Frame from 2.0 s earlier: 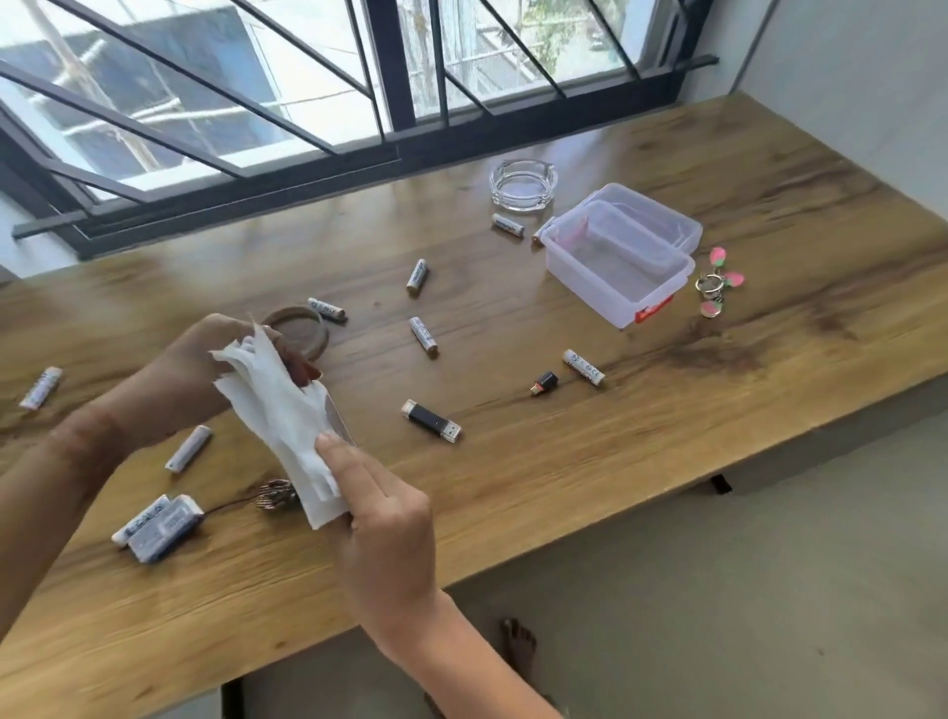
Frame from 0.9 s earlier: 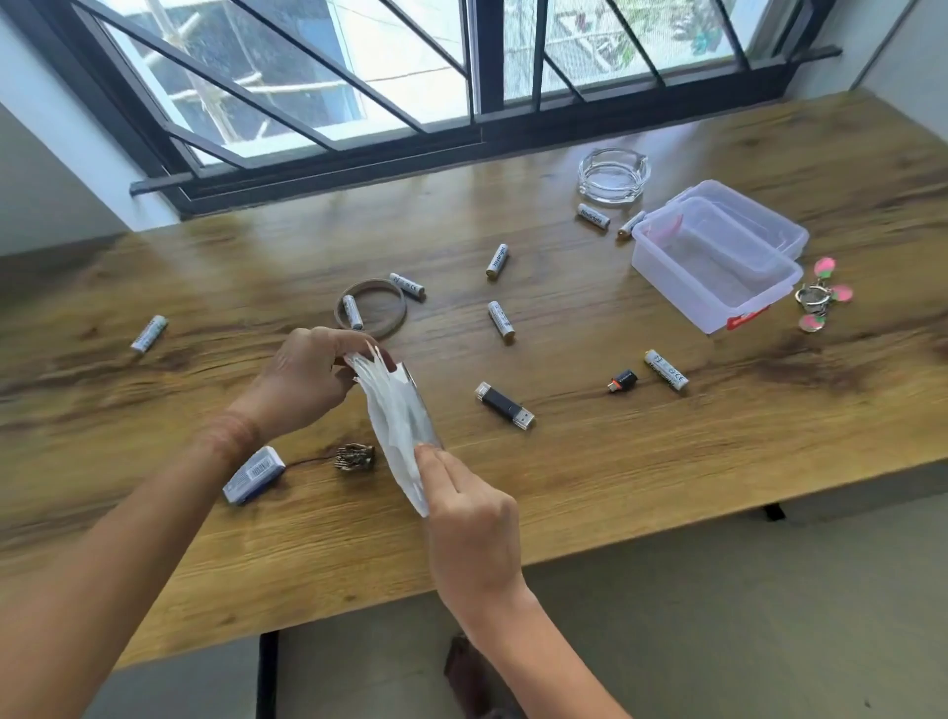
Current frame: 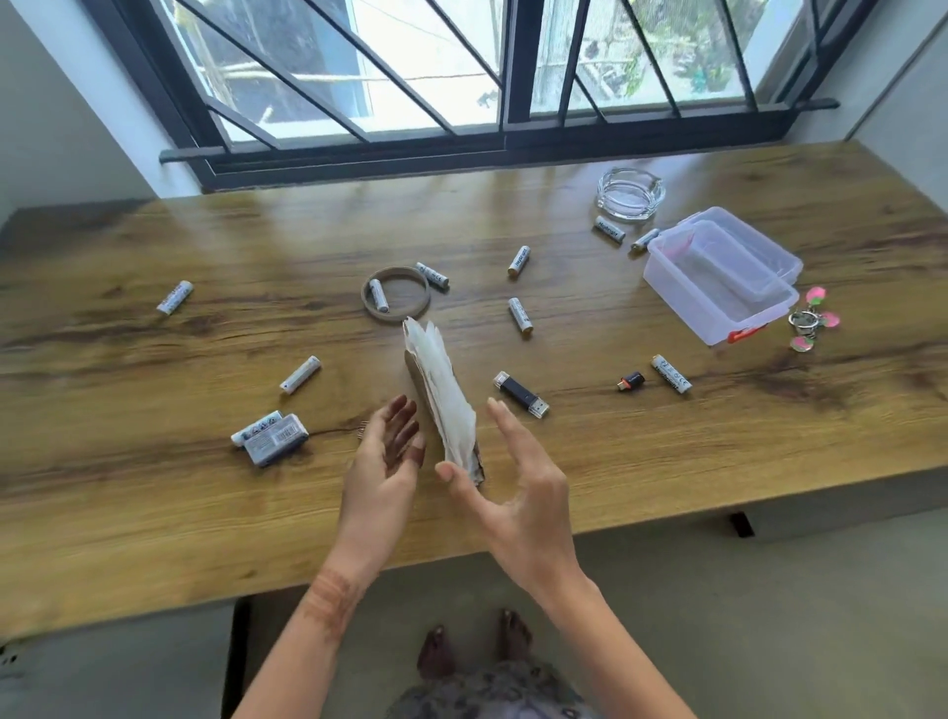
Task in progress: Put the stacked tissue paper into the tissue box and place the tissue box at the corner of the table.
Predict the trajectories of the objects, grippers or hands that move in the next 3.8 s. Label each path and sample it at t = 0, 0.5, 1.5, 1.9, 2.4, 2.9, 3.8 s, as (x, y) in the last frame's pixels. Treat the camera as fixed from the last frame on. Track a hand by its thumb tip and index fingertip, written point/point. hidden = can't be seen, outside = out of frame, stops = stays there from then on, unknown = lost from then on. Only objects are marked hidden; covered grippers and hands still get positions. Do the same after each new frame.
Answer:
stack of white tissues: (446, 393) (446, 391) (820, 170) outside outside (942, 120) outside
metal smiley-face tissue holder: (425, 400) (423, 394) (764, 196) outside (942, 105) (901, 133) (928, 126)
left hand: (425, 437)/(412, 389) (419, 435)/(452, 409) (766, 216)/(823, 225) outside outside (942, 127)/(917, 146) (936, 132)/(924, 138)
right hand: (432, 469)/(485, 395) (445, 468)/(464, 414) (759, 262)/(778, 237) outside (937, 151)/(945, 140) (909, 168)/(914, 160) outside

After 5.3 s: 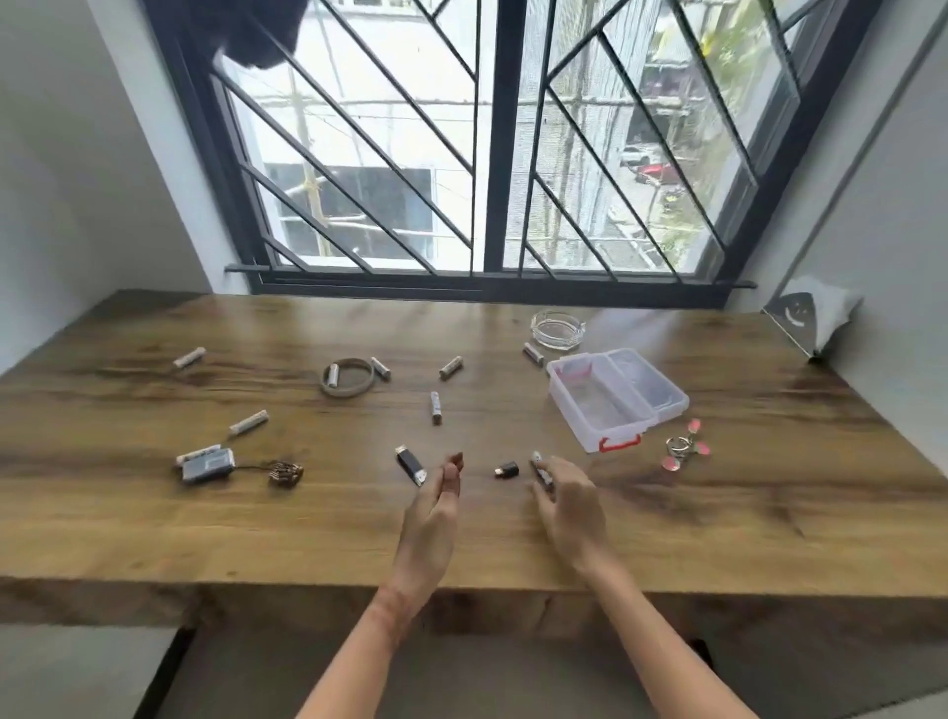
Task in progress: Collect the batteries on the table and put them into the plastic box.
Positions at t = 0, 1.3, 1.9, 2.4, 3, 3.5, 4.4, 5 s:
black USB stick with silver ends: (410, 465) (420, 460) (482, 506) (497, 563) (499, 613) (514, 642) (558, 637) (547, 672)
small black and orange adapter: (507, 470) (510, 482) (487, 488) (503, 566) (511, 611) (532, 644) (582, 644) (573, 686)
wooden drawer: (637, 612) (637, 612) (637, 612) (637, 612) (637, 612) (740, 633) outside outside
left hand: (454, 465)/(465, 451) (432, 455)/(418, 470) (483, 496)/(493, 489) (498, 546)/(510, 552) (500, 601)/(519, 603) (521, 630)/(533, 627) (572, 636)/(582, 626) (563, 681)/(573, 669)
right hand: (534, 488)/(537, 463) (499, 489)/(508, 476) (485, 493)/(488, 481) (494, 559)/(503, 553) (675, 679)/(608, 686) (719, 647)/(639, 638) outside/(707, 672) outside/(659, 672)

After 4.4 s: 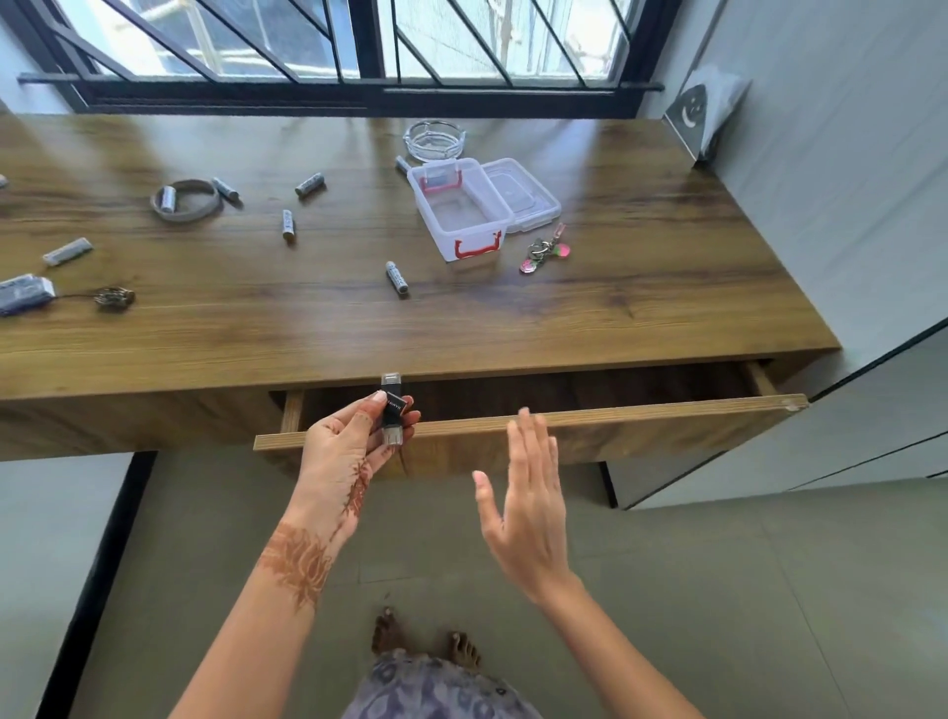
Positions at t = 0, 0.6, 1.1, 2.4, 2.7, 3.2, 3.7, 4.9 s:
black USB stick with silver ends: (391, 411) (373, 442) (349, 517) (475, 564) (532, 518) (555, 521) (552, 517) (540, 574)
small black and orange adapter: (396, 405) (377, 438) (351, 521) (481, 580) (539, 530) (563, 521) (566, 515) (556, 573)
wooden drawer: (541, 440) (542, 452) (549, 561) (603, 689) (603, 689) (603, 689) (603, 689) (564, 695)
left hand: (380, 396)/(395, 390) (361, 426)/(379, 420) (337, 500)/(358, 490) (479, 553)/(487, 534) (534, 519)/(537, 511) (554, 517)/(547, 511) (544, 516)/(538, 512) outside/(422, 694)
right hand: (480, 468)/(514, 420) (444, 462)/(490, 433) (450, 574)/(501, 532) (482, 565)/(491, 543) (530, 524)/(536, 518) (559, 515)/(563, 512) (566, 505)/(567, 504) outside/(529, 693)

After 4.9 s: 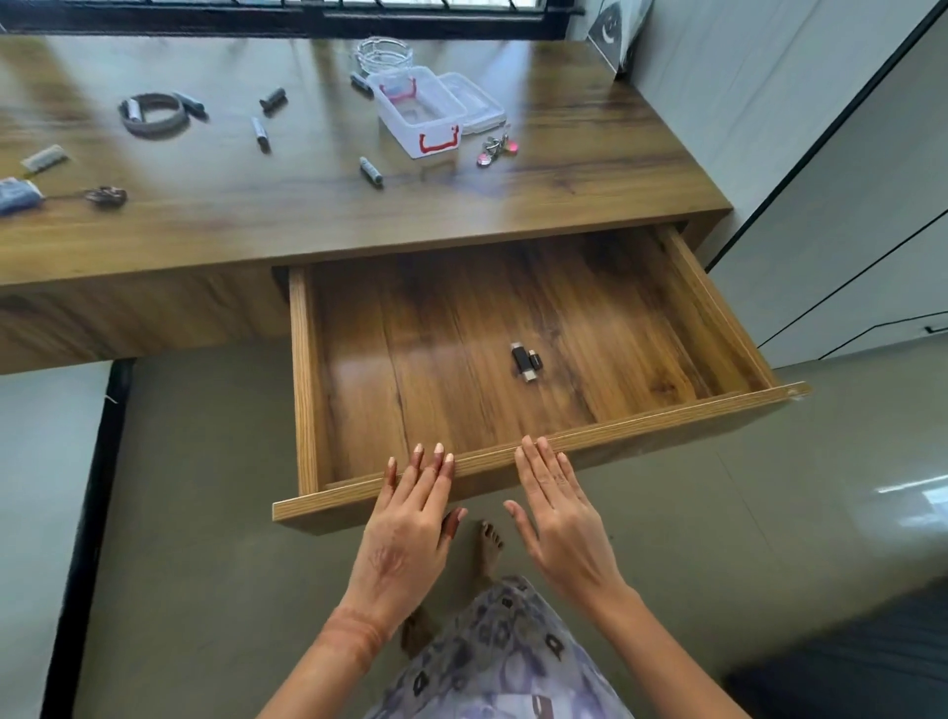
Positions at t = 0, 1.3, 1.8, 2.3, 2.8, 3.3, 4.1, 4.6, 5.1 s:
wooden drawer: (548, 455) (500, 293) (500, 290) (492, 247) (498, 244) (499, 224) hidden hidden hidden
left hand: (458, 503)/(443, 459) (397, 365)/(399, 276) (391, 343)/(363, 244) (368, 251)/(365, 233) (392, 264)/(362, 227) (392, 184)/(341, 163) (273, 48)/(242, 29) (334, 29)/(312, 11) (363, 49)/(361, 50)
right hand: (509, 496)/(523, 446) (462, 331)/(473, 270) (484, 319)/(483, 236) (467, 247)/(475, 222) (466, 270)/(472, 222) (424, 177)/(440, 163) (338, 27)/(349, 10) (362, 49)/(394, 6) (383, 75)/(397, 41)

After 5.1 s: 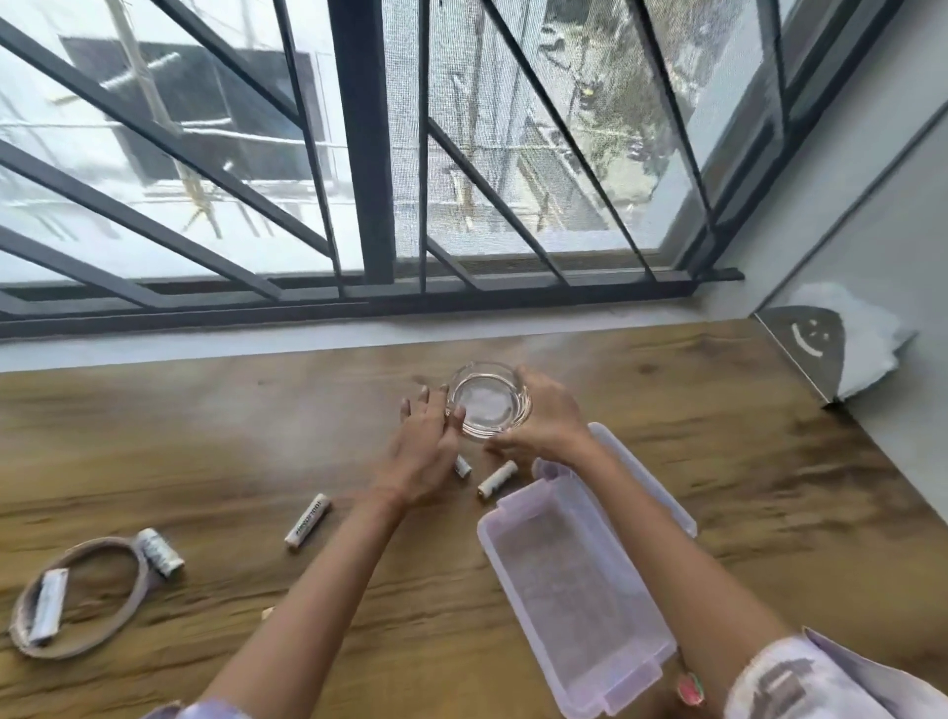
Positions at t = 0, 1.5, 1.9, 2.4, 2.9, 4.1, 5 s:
round glass ashtray: (487, 400) (772, 372) stops
white AA battery: hidden hidden hidden hidden hidden outside (456, 618)
white AA battery: (273, 676) (273, 676) (273, 676) (273, 676) (273, 676) (273, 676) (279, 594)
left hand: (457, 406)/(449, 384) (796, 330)/(746, 338) (762, 329)/(742, 339) (786, 329)/(739, 335) (783, 367)/(742, 329) outside/(331, 672) (282, 597)/(259, 615)
right hand: (485, 440)/(504, 372) (747, 387)/(804, 352) (747, 375)/(802, 355) (747, 375)/(801, 360) (786, 398)/(828, 369) outside (431, 632)/(436, 610)

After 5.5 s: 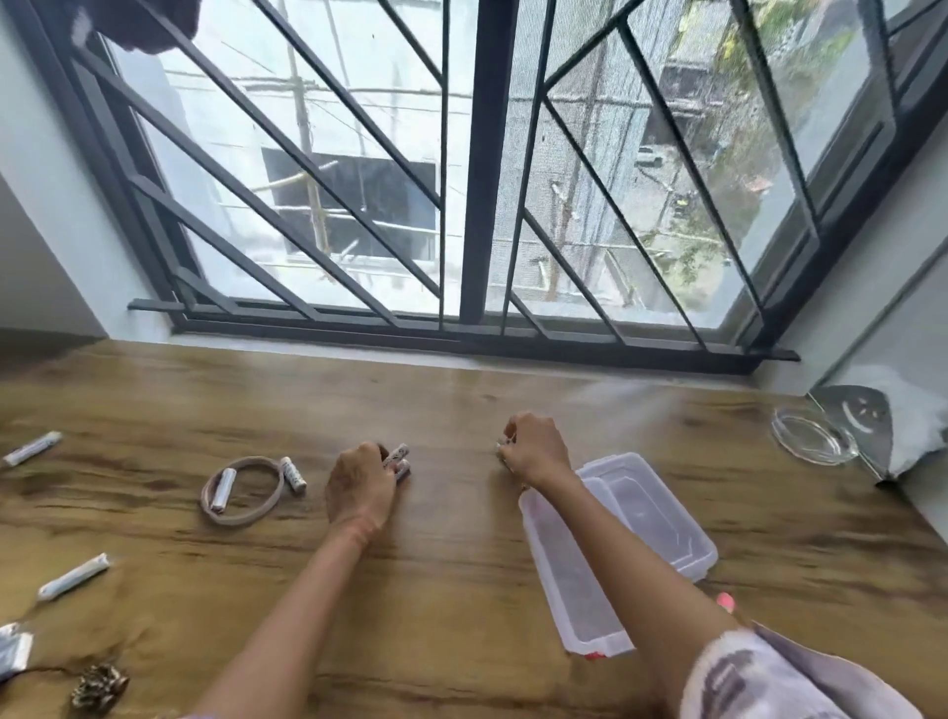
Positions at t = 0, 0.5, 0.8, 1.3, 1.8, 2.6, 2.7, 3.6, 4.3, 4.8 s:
white AA battery: (504, 443) (504, 438) (561, 462) (557, 546) (539, 549) stops
white AA battery: (396, 457) (412, 465) (500, 466) (524, 505) (524, 507) (584, 527) (578, 528) (581, 542) stops
white AA battery: (400, 470) (413, 472) (506, 471) (526, 513) (528, 515) (577, 535) (569, 539) stops
white AA battery: (507, 439) (507, 442) (565, 467) (564, 550) (551, 548) stops
white AA battery: (540, 476) (540, 476) (540, 476) (540, 476) (540, 476) (540, 476) (540, 476) (539, 476) (593, 478) (582, 534)
left hand: (398, 454)/(387, 458) (420, 467)/(403, 465) (517, 474)/(508, 470) (539, 516)/(531, 509) (540, 516)/(531, 505) (543, 538)/(541, 497) (541, 544)/(535, 490) (546, 542)/(526, 493) stops
right hand: (502, 440)/(504, 441) (502, 432)/(507, 438) (553, 471)/(562, 457) (563, 549)/(576, 546) (561, 490)/(554, 501) (588, 526)/(591, 538) (580, 525)/(576, 530) (549, 474)/(535, 459) (582, 494)/(591, 492) (604, 522)/(582, 509)

